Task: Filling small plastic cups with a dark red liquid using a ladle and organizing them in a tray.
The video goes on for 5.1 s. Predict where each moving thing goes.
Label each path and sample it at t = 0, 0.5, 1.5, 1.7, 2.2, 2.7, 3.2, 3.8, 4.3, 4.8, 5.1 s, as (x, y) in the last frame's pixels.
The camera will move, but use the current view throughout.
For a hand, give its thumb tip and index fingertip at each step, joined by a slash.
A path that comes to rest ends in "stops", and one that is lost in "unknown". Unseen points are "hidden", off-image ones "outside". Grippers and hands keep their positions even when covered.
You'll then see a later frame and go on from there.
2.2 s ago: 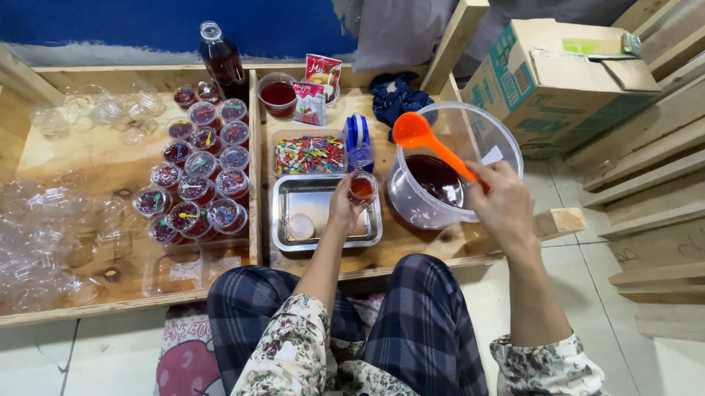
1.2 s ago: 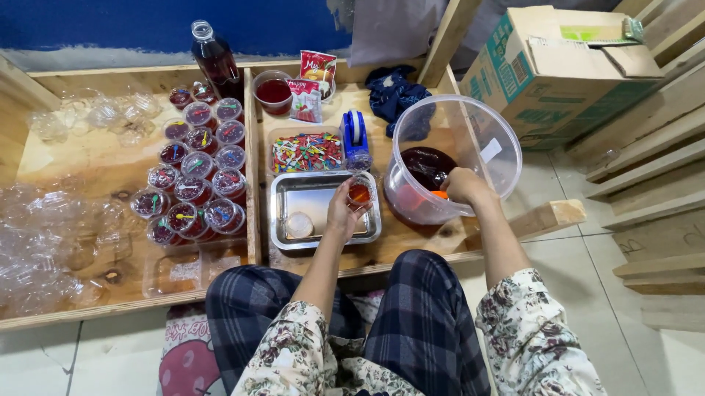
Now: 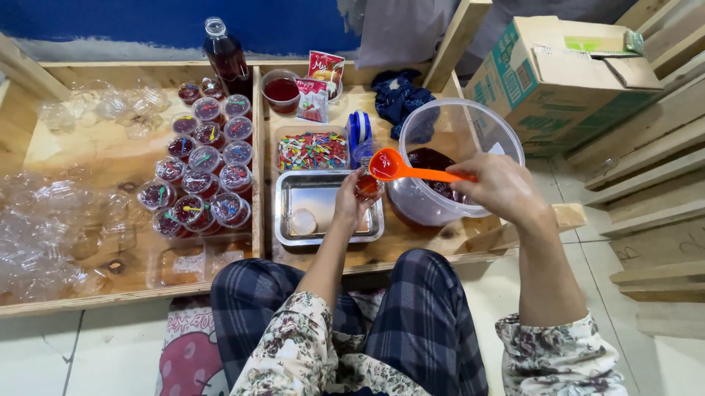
orange plastic ladle: (408, 172) (398, 173) (391, 169) (387, 171) (399, 169) (374, 194) (361, 210) stops
small clear plastic cup with lid: (367, 186) (366, 184) (365, 187) (364, 186) (354, 185) (349, 185) (352, 187) (354, 187) stops
left hand: (353, 170)/(361, 167) (351, 171)/(360, 167) (349, 172)/(357, 169) (348, 172)/(356, 170) (338, 173)/(346, 171) (334, 171)/(341, 169) (338, 174)/(345, 171) (347, 172)/(347, 173) (356, 178)/(351, 171) stops
right hand: (455, 188)/(451, 176) (439, 192)/(432, 177) (432, 198)/(419, 183) (433, 203)/(417, 188) (433, 212)/(425, 194) (386, 227)/(380, 213) (366, 172)/(370, 158) (364, 173)/(359, 181) stops

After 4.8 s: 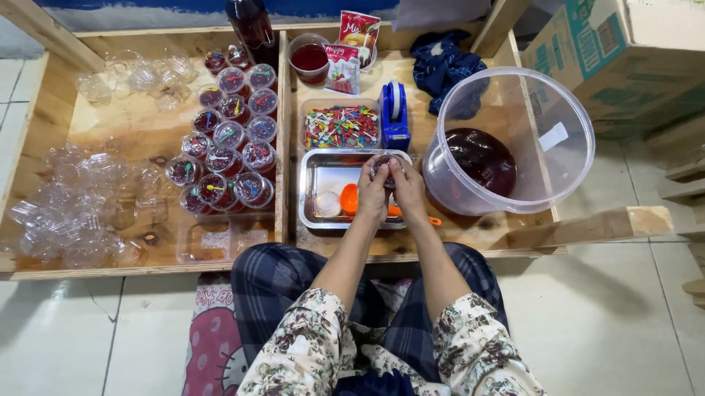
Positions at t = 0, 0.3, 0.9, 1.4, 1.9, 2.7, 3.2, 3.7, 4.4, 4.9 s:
small clear plastic cup with lid: (387, 173) (386, 173) (386, 174) (385, 184) (388, 187) (386, 186) (385, 183) (385, 177) (384, 189) (383, 186)
left hand: (386, 162)/(379, 153) (387, 164)/(381, 154) (387, 162)/(381, 154) (384, 168)/(372, 170) (388, 172)/(387, 167) (384, 171)/(378, 168) (380, 170)/(380, 164) (374, 171)/(372, 168) (378, 174)/(378, 180) (381, 175)/(379, 181)
right hand: (394, 163)/(389, 167) (394, 164)/(392, 165) (391, 165)/(396, 160) (386, 166)/(390, 165) (386, 168)/(387, 169) (387, 169)/(390, 168) (383, 166)/(383, 167) stops

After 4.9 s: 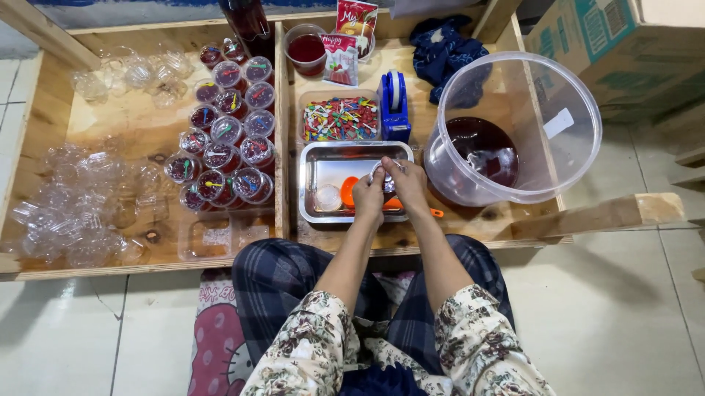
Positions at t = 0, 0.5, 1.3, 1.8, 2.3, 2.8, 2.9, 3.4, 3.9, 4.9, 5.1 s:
small clear plastic cup with lid: (386, 179) (381, 177) (377, 177) (373, 174) (365, 164) (328, 154) (329, 153) (323, 152) stops
tiny plastic spoon: hidden hidden hidden hidden hidden hidden hidden hidden hidden (347, 101) (327, 119)
left hand: (382, 168)/(381, 174) (378, 163)/(371, 170) (374, 168)/(372, 168) (372, 168)/(368, 161) (363, 160)/(356, 154) (324, 154)/(315, 153) (324, 153)/(315, 153) (318, 153)/(309, 153) stops
right hand: (383, 160)/(387, 168) (379, 166)/(384, 164) (381, 162)/(382, 160) (376, 159)/(375, 157) (363, 157)/(363, 151) (329, 125)/(328, 132) (331, 129)/(328, 126) (336, 138)/(338, 138) (339, 133)/(341, 132) (348, 113)/(345, 102) (331, 126)/(330, 117)

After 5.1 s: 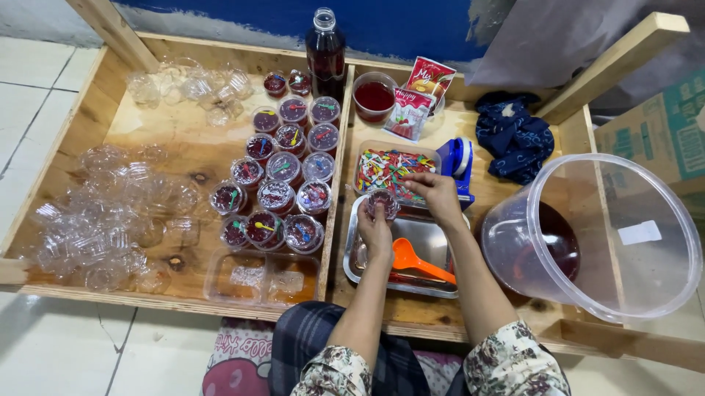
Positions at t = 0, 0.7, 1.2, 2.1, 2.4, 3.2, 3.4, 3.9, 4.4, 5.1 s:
small clear plastic cup with lid: (381, 206) (338, 186) (282, 167) stops
small clear plastic cup with lid: hidden hidden hidden hidden hidden (185, 267) (188, 266) (209, 262) (333, 245) (412, 259)
tiny plastic spoon: (401, 179) (346, 182) (283, 166) (279, 161) stops
left hand: (378, 206)/(365, 201) (332, 189)/(332, 186) (268, 167)/(269, 166) (244, 171)/(244, 163) (182, 223)/(178, 210) (165, 267)/(160, 266) (176, 262)/(166, 264) (206, 259)/(204, 256) (340, 266)/(338, 256) (432, 274)/(410, 240)
right hand: (404, 186)/(404, 177) (346, 193)/(351, 169) (290, 163)/(286, 151) (288, 162)/(281, 152) (225, 202)/(213, 192) (189, 270)/(175, 260) (192, 274)/(178, 259) (208, 264)/(208, 254) (346, 243)/(348, 229) (450, 270)/(450, 262)

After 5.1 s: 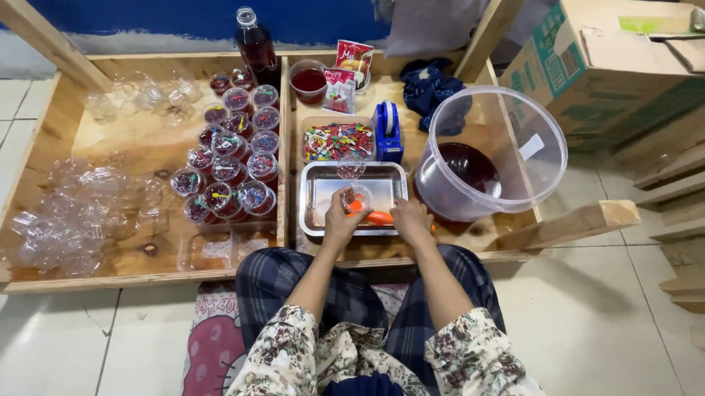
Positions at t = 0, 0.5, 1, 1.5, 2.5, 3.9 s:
orange plastic ladle: (380, 218) (375, 202) (472, 141) (447, 186) (458, 174) (466, 189)
right hand: (393, 210)/(394, 205) (399, 219)/(401, 220) (504, 189)/(503, 180) (459, 186)/(457, 181) (472, 170)/(468, 168) (481, 188)/(479, 184)

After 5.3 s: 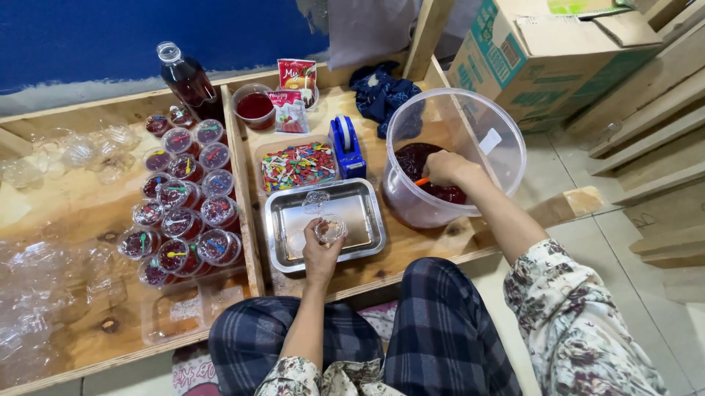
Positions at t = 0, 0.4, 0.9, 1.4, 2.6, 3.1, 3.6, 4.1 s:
orange plastic ladle: (422, 181) (427, 153) (449, 198) hidden (411, 176) (435, 166) (453, 150) (453, 158)
right hand: (435, 176)/(427, 178) (447, 152)/(446, 154) (436, 197)/(438, 196) (454, 162)/(454, 162) (419, 177)/(420, 175) (448, 170)/(448, 166) (460, 133)/(464, 138) (457, 134)/(465, 144)

